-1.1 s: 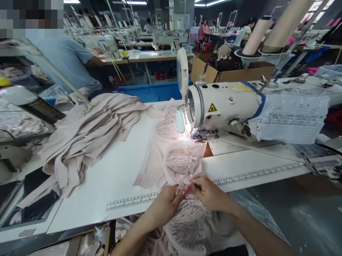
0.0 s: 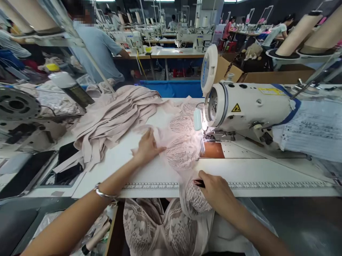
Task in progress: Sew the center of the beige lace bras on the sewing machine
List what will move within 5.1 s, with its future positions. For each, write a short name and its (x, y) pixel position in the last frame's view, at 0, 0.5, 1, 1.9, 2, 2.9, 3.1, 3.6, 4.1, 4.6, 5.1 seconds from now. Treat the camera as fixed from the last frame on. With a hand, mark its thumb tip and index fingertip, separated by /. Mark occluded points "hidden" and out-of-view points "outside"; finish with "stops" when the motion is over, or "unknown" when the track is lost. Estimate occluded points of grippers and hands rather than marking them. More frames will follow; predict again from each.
beige lace bra: (188, 172) (204, 177) (209, 165) stops
black thread snips: (199, 183) (222, 178) (213, 146) (213, 147) (211, 148) (208, 152) stops
left hand: (164, 147)/(158, 138) (204, 162)/(205, 167) (204, 151)/(203, 153) (208, 151)/(200, 154) stops
right hand: (201, 183)/(199, 185) (215, 180)/(222, 185) (208, 146)/(211, 149) (209, 148)/(210, 151) (213, 146)/(208, 150) (207, 153)/(206, 155) stops

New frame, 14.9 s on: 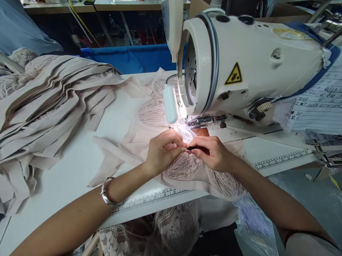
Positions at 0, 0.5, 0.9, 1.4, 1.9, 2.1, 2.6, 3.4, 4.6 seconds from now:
black thread snips: (197, 149) (198, 148) (196, 148) (196, 147) (194, 148) (194, 148) (199, 144) (206, 131) (199, 140)
left hand: (185, 143)/(183, 149) (188, 143)/(183, 149) (188, 144)/(184, 149) (190, 144)/(183, 150) (190, 146)/(184, 149) (190, 146)/(184, 150) (191, 146)/(183, 149) (176, 130)/(180, 151) (191, 152)/(189, 137)
right hand: (191, 150)/(188, 153) (192, 149)/(189, 152) (192, 149)/(188, 151) (193, 148)/(190, 150) (192, 148)/(188, 150) (193, 148)/(189, 151) (194, 145)/(193, 147) (200, 130)/(199, 131) (196, 137)/(197, 139)

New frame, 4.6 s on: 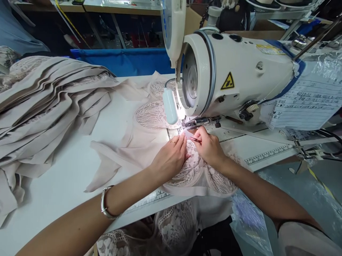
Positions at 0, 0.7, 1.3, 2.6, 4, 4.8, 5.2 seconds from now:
beige lace bra: (197, 160) (195, 161) (195, 162) (192, 156) (191, 149) stops
black thread snips: (196, 140) (191, 144) (190, 144) (190, 142) (199, 145) (198, 142) (207, 141)
left hand: (189, 151)/(186, 137) (189, 150)/(187, 135) (189, 149)/(186, 135) (177, 144)/(184, 145) (189, 157)/(185, 147) (189, 155)/(186, 139) (188, 150)/(186, 139)
right hand: (193, 137)/(194, 139) (194, 139)/(185, 133) (193, 139)/(185, 133) (193, 138)/(185, 137) (203, 141)/(187, 134) (200, 135)/(186, 136) (200, 143)/(197, 136)

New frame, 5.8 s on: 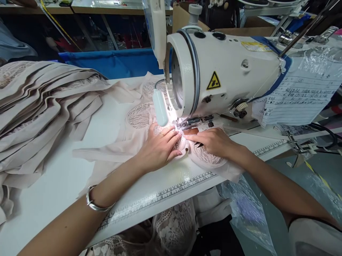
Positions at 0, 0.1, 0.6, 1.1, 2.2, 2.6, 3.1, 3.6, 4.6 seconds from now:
beige lace bra: (187, 144) (187, 143) (185, 136) (182, 138) stops
beige lace bra: (143, 108) (143, 108) (143, 104) (95, 104) outside outside outside outside outside
black thread snips: (199, 144) (197, 142) (207, 130) (159, 161) (195, 226) outside (236, 236) (236, 222) (235, 246)
left hand: (181, 148)/(182, 137) (180, 146)/(180, 137) (155, 119)/(153, 114) (30, 69)/(69, 69) unknown
right hand: (203, 139)/(185, 138) (201, 137)/(184, 137) (201, 130)/(198, 127) (147, 156)/(151, 175) (151, 198)/(161, 198) outside outside/(234, 253) outside/(233, 226) outside

